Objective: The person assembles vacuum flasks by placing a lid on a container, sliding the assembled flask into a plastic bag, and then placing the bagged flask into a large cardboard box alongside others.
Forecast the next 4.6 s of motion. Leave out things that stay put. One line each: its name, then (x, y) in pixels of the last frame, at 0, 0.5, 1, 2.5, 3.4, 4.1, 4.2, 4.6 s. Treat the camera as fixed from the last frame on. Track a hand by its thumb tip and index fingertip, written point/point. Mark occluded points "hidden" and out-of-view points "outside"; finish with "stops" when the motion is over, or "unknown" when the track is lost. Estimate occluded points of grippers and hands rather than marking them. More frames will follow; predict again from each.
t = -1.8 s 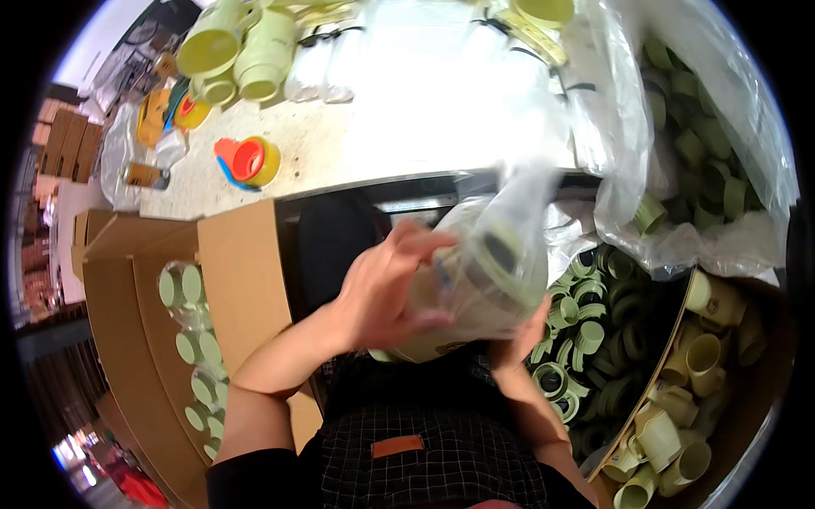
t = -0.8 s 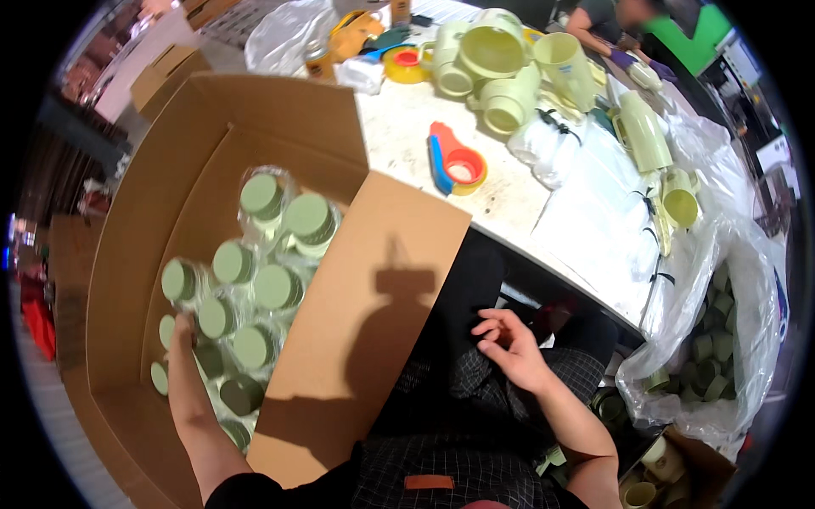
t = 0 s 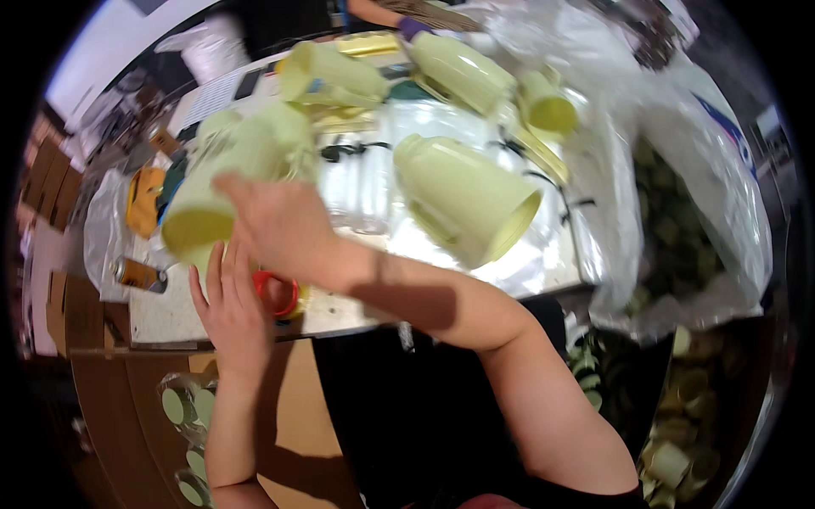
pale green flask with handle: (223, 191) (273, 293) (362, 317) (483, 402) (501, 423) (496, 436) (501, 430) (496, 439)
pale green flask with handle: (465, 197) (532, 235) hidden (402, 131) stops
green cup-shaped flask lid: hidden hidden hidden (467, 473) (439, 473) (431, 479) (432, 478) (437, 471)
green flask base ring: hidden hidden hidden hidden (608, 384) (554, 417) (554, 416) (548, 437)
left hand: (261, 279)/(241, 244) (255, 384)/(226, 359) (297, 384)/(302, 344) (551, 397)/(496, 394) (478, 445)/(480, 418) (490, 467)/(489, 439) (484, 457)/(483, 430) (470, 457)/(468, 426)
right hand: (246, 219)/(229, 186) (513, 274)/(560, 216) (620, 197)/(648, 184) (504, 462)/(488, 442) (591, 404)/(612, 367) (562, 423)/(552, 390) (558, 427)/(550, 391) (550, 450)/(544, 415)

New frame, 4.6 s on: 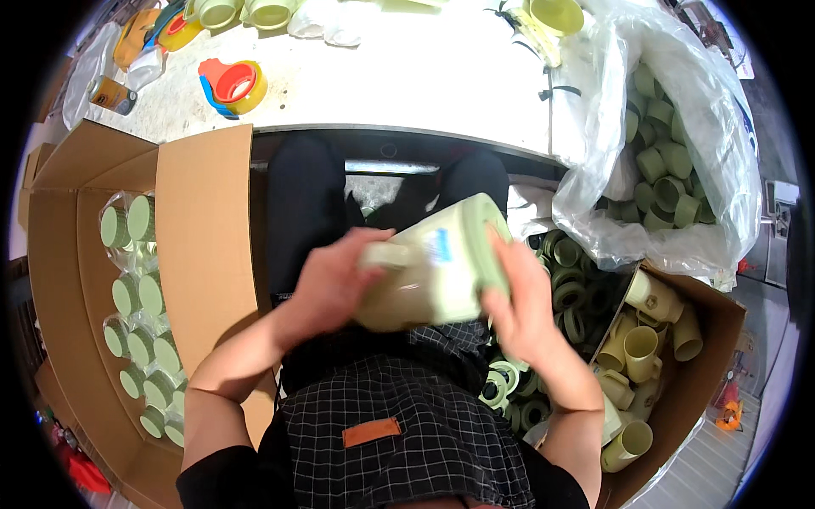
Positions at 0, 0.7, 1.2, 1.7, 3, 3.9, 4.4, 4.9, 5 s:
pale green flask with handle: (427, 270) (434, 259) (446, 239) (446, 239) (123, 310) hidden hidden hidden hidden
pale green flask with handle: outside outside outside outside outside (396, 277) (376, 288) (388, 266) (370, 264)
clear plastic bag: hidden (462, 79) (507, 146) (494, 171) (123, 313) hidden hidden hidden hidden
green cup-shaped flask lid: (351, 292) (363, 276) (368, 277) (373, 279) (115, 307) hidden hidden hidden hidden
green flask base ring: (488, 247) (507, 226) (516, 208) (516, 208) hidden hidden hidden hidden hidden
left hand: (392, 284)/(396, 241) (459, 100)/(454, 98) (490, 111)/(483, 131) (438, 153)/(443, 135) (131, 319)/(130, 324) (432, 160)/(417, 190) (439, 176)/(420, 186) (366, 170)/(366, 184) (336, 196)/(333, 202)
right hand: (488, 277)/(485, 236) (479, 271)/(499, 216) (491, 145)/(492, 139) (537, 216)/(532, 212) (420, 77)/(430, 65) (451, 233)/(446, 205) (414, 249)/(420, 224) (481, 171)/(486, 163) (553, 166)/(564, 158)

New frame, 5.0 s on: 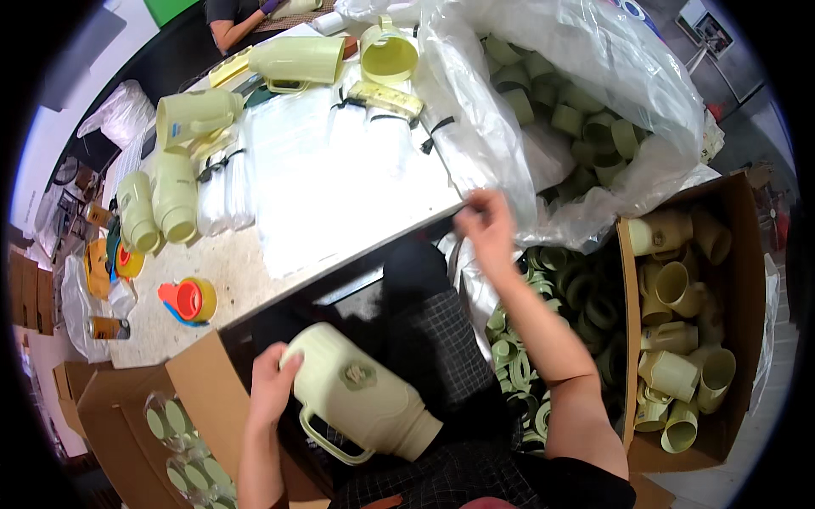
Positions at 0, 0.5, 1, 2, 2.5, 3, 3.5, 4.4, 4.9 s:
pale green flask with handle: (360, 392) (359, 343) (300, 330) (404, 354) (385, 394) (389, 378) (391, 376) (383, 371) (327, 370)
clear plastic bag: hidden hidden hidden hidden hidden hidden (335, 219) (410, 257) (334, 330)
green cup-shaped flask lid: hidden (527, 105) (389, 357) (357, 427) (352, 428) (345, 429) (342, 418) (336, 418) hidden
green flask base ring: hidden hidden hidden (526, 298) (422, 359) (429, 320) (434, 334) (430, 320) (311, 307)
left hand: (299, 359)/(301, 363) (278, 339)/(291, 333) (217, 323)/(228, 306) (349, 369)/(351, 349) (346, 395)/(353, 376) (421, 435)/(410, 397) (338, 222)/(335, 222) (374, 298)/(367, 281) (338, 424)/(308, 408)
right hand: (460, 217)/(467, 200) (521, 99)/(552, 116) (409, 365)/(416, 324) (526, 306)/(527, 289) (443, 412)/(420, 364) (411, 328)/(412, 304) (444, 363)/(426, 315) (470, 242)/(467, 240) (388, 412)/(373, 390)

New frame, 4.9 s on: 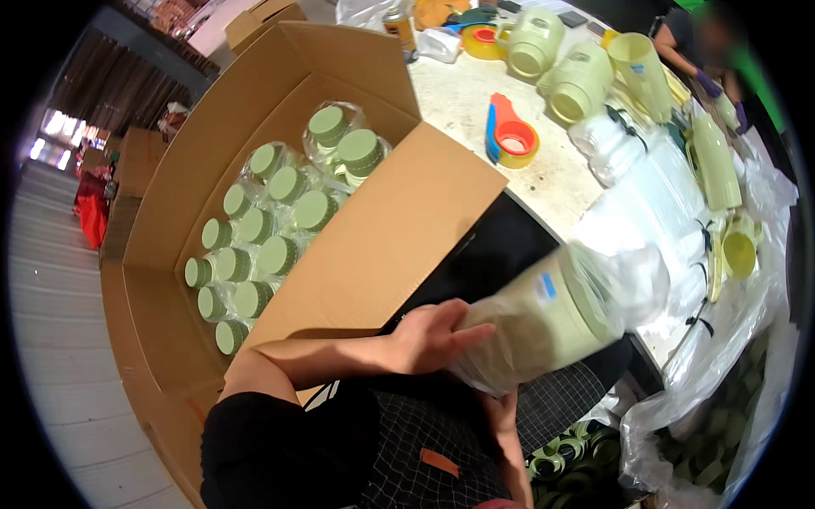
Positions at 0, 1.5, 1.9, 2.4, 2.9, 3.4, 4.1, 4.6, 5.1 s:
pale green flask with handle: hidden hidden hidden (515, 340) (518, 401) (567, 362) (675, 168) stops
green cup-shaped flask lid: hidden hidden hidden hidden (522, 335) (669, 396) hidden hidden hidden
large cardboard box: (287, 223) (287, 223) (287, 223) (287, 223) (287, 223) (287, 223) (275, 230) (261, 220) (267, 255)
left hand: (470, 347)/(479, 312) (393, 266)/(415, 209) (382, 250)/(404, 211) (427, 265)/(448, 220) (429, 395)/(492, 339) (536, 308)/(552, 300) (366, 281)/(376, 240) (343, 240)/(341, 233) (236, 208)/(210, 159)
right hand: (482, 381)/(495, 357) (516, 296)/(516, 295) (520, 285)/(523, 287) (561, 311)/(549, 286) (537, 331)/(536, 320) (671, 410)/(680, 406) (631, 300)/(641, 284) (592, 249)/(582, 244) (319, 263)/(307, 224)

